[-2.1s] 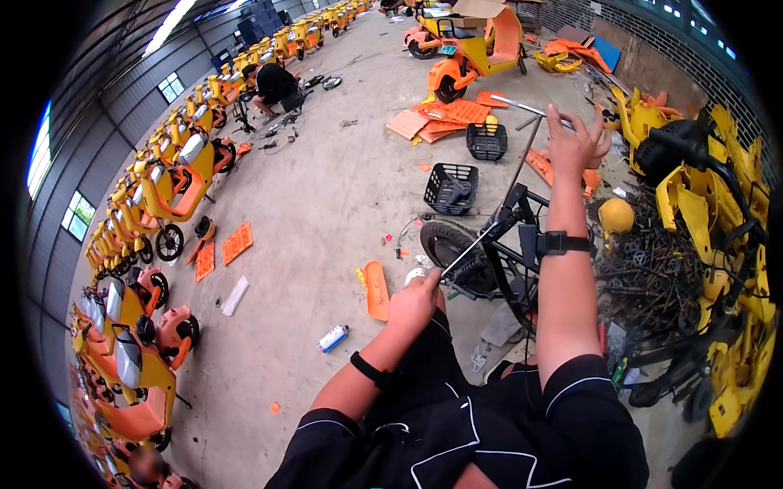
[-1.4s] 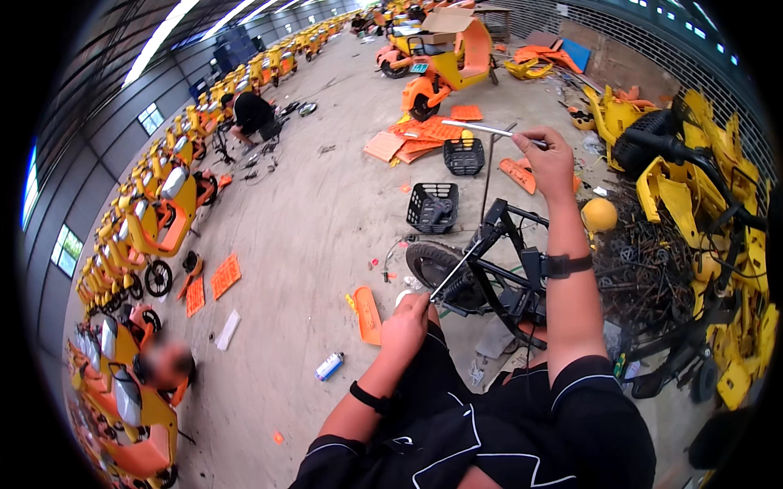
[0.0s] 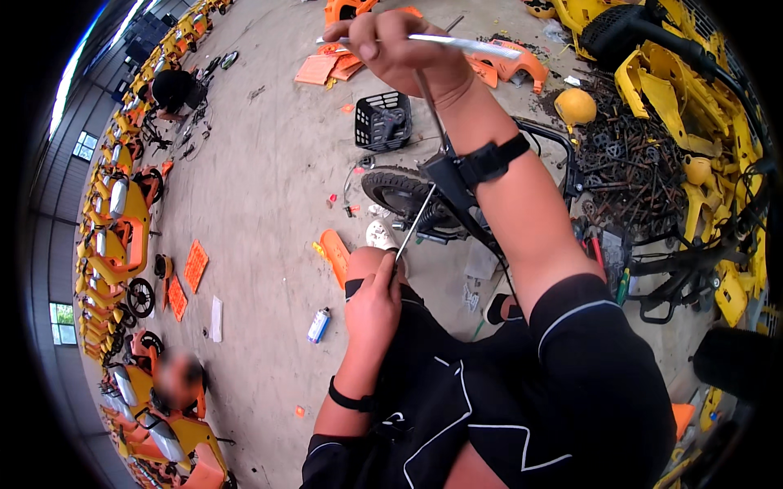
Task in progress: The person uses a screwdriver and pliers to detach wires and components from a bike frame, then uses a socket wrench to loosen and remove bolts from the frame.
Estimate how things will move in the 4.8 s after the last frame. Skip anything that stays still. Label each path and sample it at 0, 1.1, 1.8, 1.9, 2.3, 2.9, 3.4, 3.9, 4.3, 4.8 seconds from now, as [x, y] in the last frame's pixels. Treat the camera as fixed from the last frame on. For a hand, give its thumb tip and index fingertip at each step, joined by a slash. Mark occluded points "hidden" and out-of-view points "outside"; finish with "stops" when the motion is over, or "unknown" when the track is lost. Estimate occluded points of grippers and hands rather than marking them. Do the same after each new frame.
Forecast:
T-handle socket wrench: [428, 98] [446, 102] [456, 98] [443, 106] [391, 38] [468, 89] [432, 18] [428, 23] [426, 85] [422, 94]
right hand: [368, 70]/[390, 62] [450, 2]/[417, 23] [449, 5]/outside [417, 37]/[397, 9] [379, 23]/[411, 32] [453, 68]/[484, 56] [423, 4]/outside [434, 8]/[400, 11] outside/[400, 1] [428, 6]/outside

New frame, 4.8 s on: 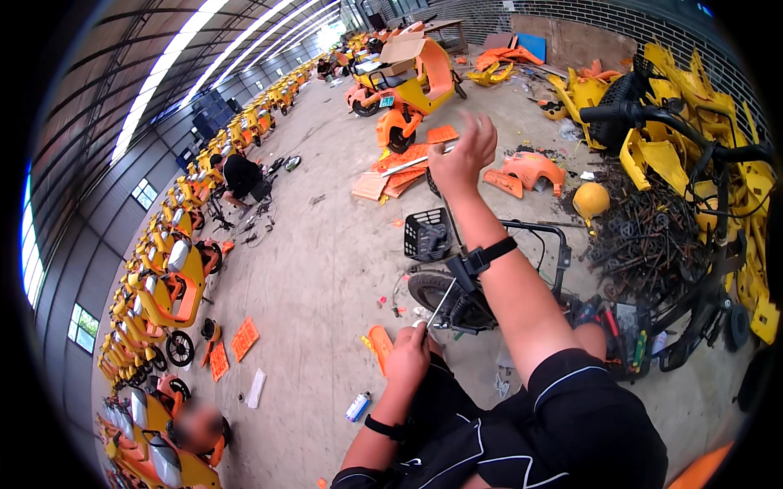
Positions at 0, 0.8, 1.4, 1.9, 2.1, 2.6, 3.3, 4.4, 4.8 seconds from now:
T-handle socket wrench: [445, 205] [465, 213] [455, 206] [460, 195] [460, 198] [440, 188] [409, 173] [459, 216] [454, 204]
right hand: [446, 145]/[460, 115] [424, 175]/[444, 171] [434, 177]/[432, 173] [442, 162]/[433, 130] [451, 159]/[434, 131] [424, 158]/[429, 154] [399, 167]/[415, 169] [458, 142]/[445, 151] [447, 137]/[440, 148]

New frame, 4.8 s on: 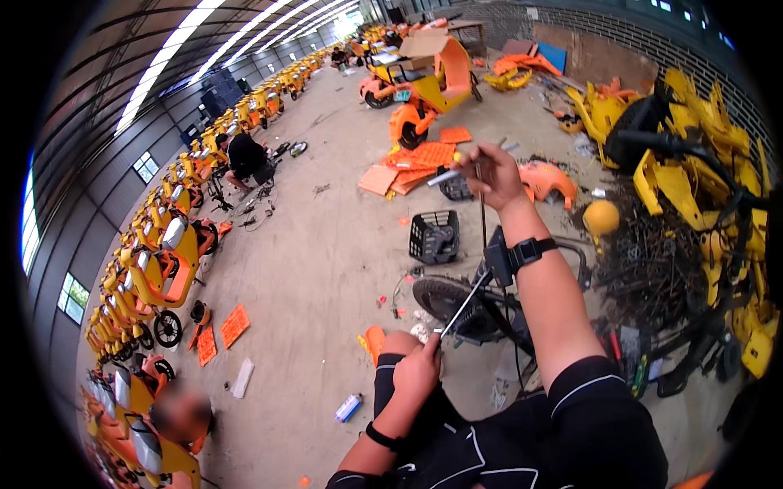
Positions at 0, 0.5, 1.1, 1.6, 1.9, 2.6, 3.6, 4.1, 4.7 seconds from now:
T-handle socket wrench: [483, 215] [495, 207] [487, 229] [485, 223] [481, 219] hidden [494, 233] [457, 169] [489, 220]
right hand: [483, 142]/[476, 154] [499, 141]/[507, 131] [459, 165]/[474, 171] [459, 195]/[464, 182] [460, 179]/[458, 155] [470, 180]/[470, 166] [462, 167]/[468, 167] [457, 175]/[467, 171] [491, 180]/[477, 192]

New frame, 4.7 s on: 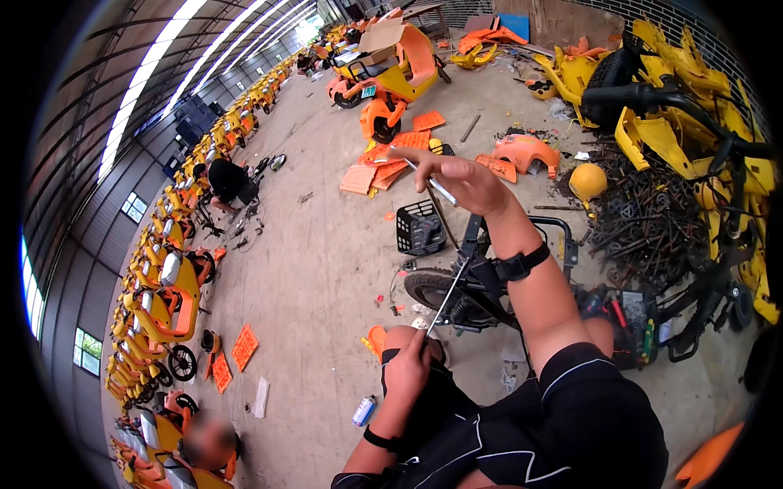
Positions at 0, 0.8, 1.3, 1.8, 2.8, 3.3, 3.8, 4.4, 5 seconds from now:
T-handle socket wrench: [440, 215] [398, 177] [378, 160] [455, 214] [438, 218] [455, 204] [460, 199] hidden hidden
right hand: [434, 174]/[423, 188] [407, 169]/[410, 156] [380, 164]/[400, 159] [401, 154]/[412, 164] [388, 163]/[393, 166] [420, 143]/[470, 107] [426, 157]/[428, 160] [412, 171]/[413, 164] [416, 165]/[410, 136]

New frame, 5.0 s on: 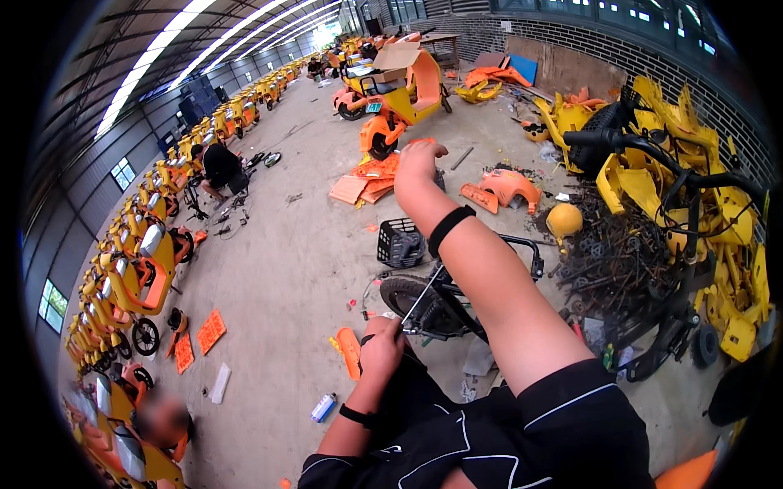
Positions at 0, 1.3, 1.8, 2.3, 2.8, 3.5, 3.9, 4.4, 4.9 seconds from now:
T-handle socket wrench: hidden [448, 207] [453, 203] [447, 209] [447, 214] [441, 199] [435, 185] [427, 168] [431, 227]
long screwdriver with black handle: [410, 312] [411, 313] [410, 312] [412, 313] [412, 320] [415, 332] [411, 338] [415, 343] [418, 339]
left hand: [401, 334]/[398, 319] [400, 339]/[398, 324] [399, 336]/[397, 323] [403, 334]/[400, 322] [403, 345]/[398, 333] [406, 360]/[399, 347] [411, 362]/[403, 350] stops
right hand: [419, 173]/[418, 149] [434, 189]/[450, 186] [452, 146]/[441, 145] [459, 154]/[436, 156] [445, 144]/[428, 162] [414, 156]/[423, 159] [428, 170]/[427, 162] [418, 161]/[420, 158] [390, 182]/[397, 180]

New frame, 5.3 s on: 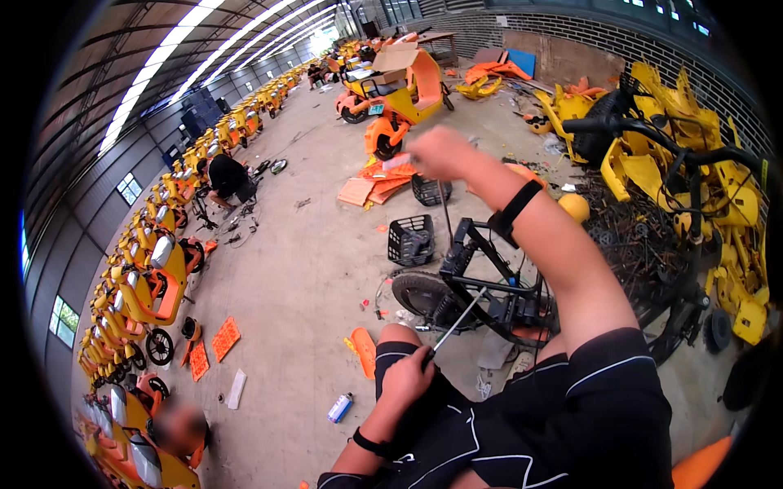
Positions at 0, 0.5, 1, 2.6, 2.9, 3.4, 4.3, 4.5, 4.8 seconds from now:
T-handle socket wrench: [444, 202] [648, 258] [685, 392] [591, 323] [588, 322] [581, 318] [474, 212] [466, 207] [448, 200]
long screwdriver with black handle: [443, 339] [524, 314] [556, 326] hidden hidden hidden hidden hidden hidden
left hand: [433, 362]/[428, 347] [506, 340]/[512, 314] [553, 343]/[552, 326] [185, 259]/[179, 242] [195, 220]/[192, 209] [195, 250]/[186, 226] [442, 255]/[444, 249] [440, 252]/[442, 246] [436, 249]/[438, 243]
right hand: [419, 156]/[421, 151] [694, 284]/[688, 289] [696, 414]/[691, 418] [617, 342]/[626, 331] [611, 313]/[615, 316] [634, 310]/[636, 322] [483, 164]/[494, 171] [470, 158]/[482, 162] [446, 157]/[458, 159]

